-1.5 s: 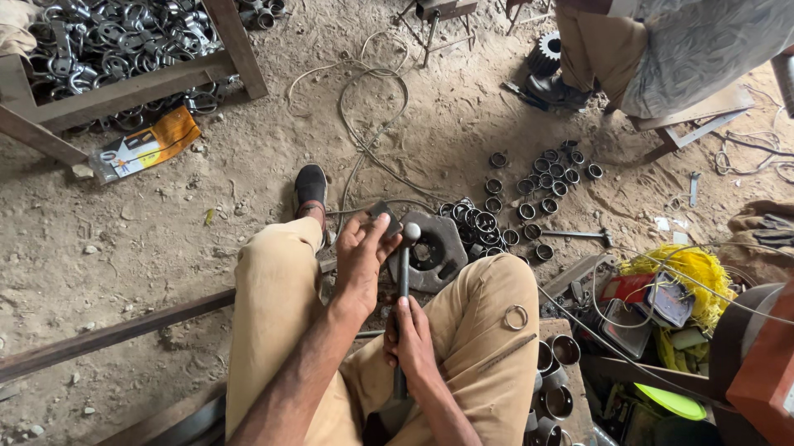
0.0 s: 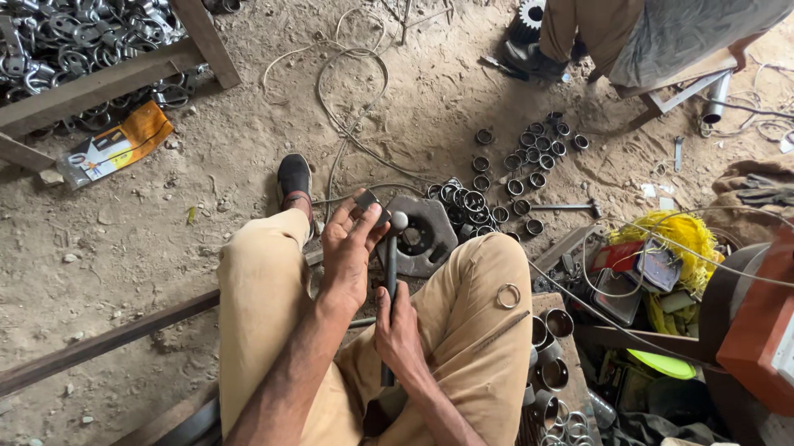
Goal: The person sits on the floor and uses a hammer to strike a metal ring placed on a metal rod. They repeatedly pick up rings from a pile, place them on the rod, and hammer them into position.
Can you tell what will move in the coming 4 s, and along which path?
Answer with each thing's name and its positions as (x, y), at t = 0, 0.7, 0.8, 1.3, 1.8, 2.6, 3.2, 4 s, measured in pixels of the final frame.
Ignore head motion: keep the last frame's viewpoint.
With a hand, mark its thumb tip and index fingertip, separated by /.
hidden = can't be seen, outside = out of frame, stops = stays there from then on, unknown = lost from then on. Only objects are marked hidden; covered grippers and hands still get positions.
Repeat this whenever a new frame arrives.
ball-peen hammer: (391, 270) (394, 269) (393, 270) (391, 268) (393, 271) (413, 281) (413, 288) (426, 272)
wide dark metal ring: (371, 208) (361, 193) (360, 194) (361, 190) (361, 194) (381, 236) (388, 239) (377, 232)
left hand: (375, 209)/(366, 191) (364, 198)/(353, 176) (362, 199)/(350, 177) (363, 199)/(339, 175) (373, 200)/(342, 180) (398, 226)/(369, 203) (402, 249)/(370, 210) (393, 237)/(362, 206)
right hand: (382, 288)/(385, 294) (389, 285)/(387, 296) (389, 287)/(386, 297) (387, 284)/(383, 294) (386, 289)/(395, 269) (403, 305)/(428, 271) (407, 313)/(428, 272) (415, 297)/(437, 263)

